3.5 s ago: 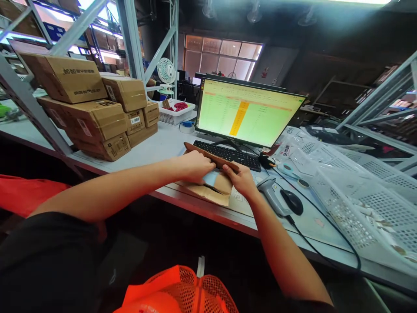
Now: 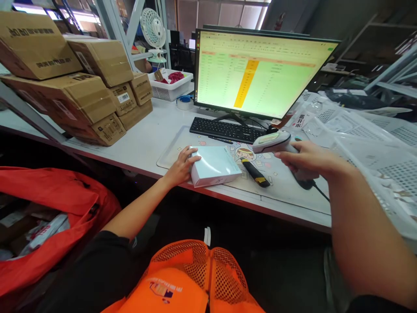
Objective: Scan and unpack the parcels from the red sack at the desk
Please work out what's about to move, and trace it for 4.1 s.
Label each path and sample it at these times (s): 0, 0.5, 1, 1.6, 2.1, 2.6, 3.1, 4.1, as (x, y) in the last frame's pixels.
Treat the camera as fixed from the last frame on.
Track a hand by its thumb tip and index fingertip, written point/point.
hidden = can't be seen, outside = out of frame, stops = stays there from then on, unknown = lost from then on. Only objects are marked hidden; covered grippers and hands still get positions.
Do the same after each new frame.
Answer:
pink and light blue product box: (214, 166) (203, 151) (190, 149) (191, 150) (188, 153) stops
gray barcode scanner: (277, 144) (268, 149) (277, 168) stops
black computer mouse: (304, 180) (304, 180) (301, 170) stops
left hand: (192, 168)/(200, 158) (187, 158)/(177, 136) (174, 148)/(174, 142) (178, 155)/(174, 143) (181, 160)/(175, 151) (180, 159)/(172, 152) stops
right hand: (270, 154)/(284, 159) (265, 158)/(267, 158) (295, 166)/(299, 159) (293, 172)/(298, 164) (295, 172)/(297, 165) stops

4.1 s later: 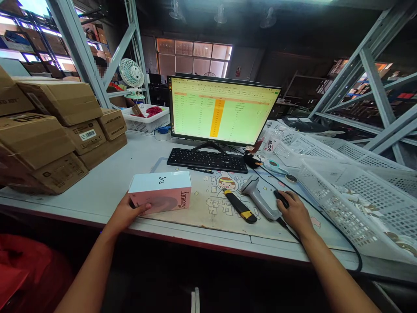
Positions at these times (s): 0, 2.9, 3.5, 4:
left hand: (151, 202)/(142, 195) outside (161, 159)/(161, 164) (164, 160)/(163, 166)
right hand: (278, 198)/(276, 191) (274, 198)/(267, 190) (276, 199)/(274, 190) (277, 199)/(278, 192)

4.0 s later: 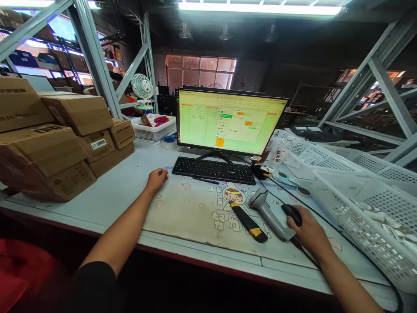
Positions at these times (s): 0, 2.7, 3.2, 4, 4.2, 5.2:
gray barcode scanner: (268, 214) hidden hidden (260, 205) (273, 182) (262, 202)
white plastic mailer with red print: hidden outside outside (165, 212) (179, 208) (181, 211)
left hand: (169, 169)/(168, 175) outside unknown

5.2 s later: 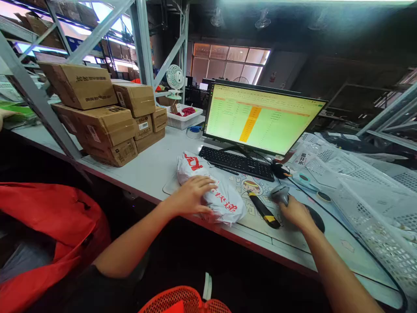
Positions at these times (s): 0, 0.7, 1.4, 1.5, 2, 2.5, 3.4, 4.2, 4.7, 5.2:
gray barcode scanner: (281, 196) (290, 208) stops
black and yellow utility knife: (263, 209) (263, 209) (257, 202) (262, 199) (219, 214) (251, 204) (258, 211) stops
white plastic mailer with red print: (212, 188) (209, 187) (214, 173) (214, 156) (199, 177) (201, 198) (187, 201) (175, 286) hidden hidden
brown cardboard box: hidden hidden hidden hidden hidden hidden (197, 202) (157, 312) (185, 242) (207, 186)
left hand: (213, 215)/(218, 189) (199, 193)/(202, 182) (205, 155)/(194, 167) (197, 140)/(190, 157) (182, 162)/(180, 175) (175, 185)/(172, 189) (170, 226)/(173, 225) outside/(174, 254) unknown
right hand: (279, 202)/(284, 201) (253, 176)/(254, 172) (260, 210)/(259, 200) (264, 207)/(262, 197) (228, 219)/(216, 201) (253, 209)/(251, 200) (196, 187)/(192, 175) (181, 253)/(177, 261) unknown

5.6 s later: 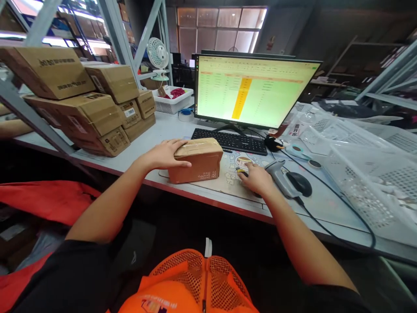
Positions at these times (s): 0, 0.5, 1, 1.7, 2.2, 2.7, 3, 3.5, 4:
black and yellow utility knife: (244, 173) (246, 160) (249, 166) (269, 190) (224, 163) (227, 191) (238, 169) (244, 166) (255, 166)
brown cardboard box: (196, 161) (196, 160) (202, 165) (200, 160) (197, 162) (193, 153) (205, 170) (201, 165) (197, 169)
left hand: (191, 165)/(187, 142) (187, 168)/(173, 150) (188, 185)/(172, 154) (186, 178)/(174, 144) (193, 173)/(203, 148) (186, 167)/(187, 138) (192, 188)/(188, 143) (184, 177)/(178, 141) (184, 173)/(174, 138)
right hand: (241, 172)/(245, 165) (236, 148)/(232, 147) (234, 154)/(230, 153) (256, 176)/(252, 172) (223, 171)/(221, 149) (230, 194)/(223, 175) (240, 171)/(222, 152) (248, 171)/(233, 160) (251, 168)/(244, 152)

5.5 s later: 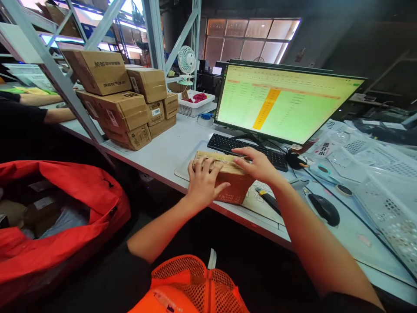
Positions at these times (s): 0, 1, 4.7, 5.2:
left hand: (226, 181)/(224, 163) (226, 179)/(219, 176) unknown
right hand: (234, 158)/(230, 151) (227, 145)/(232, 153) unknown

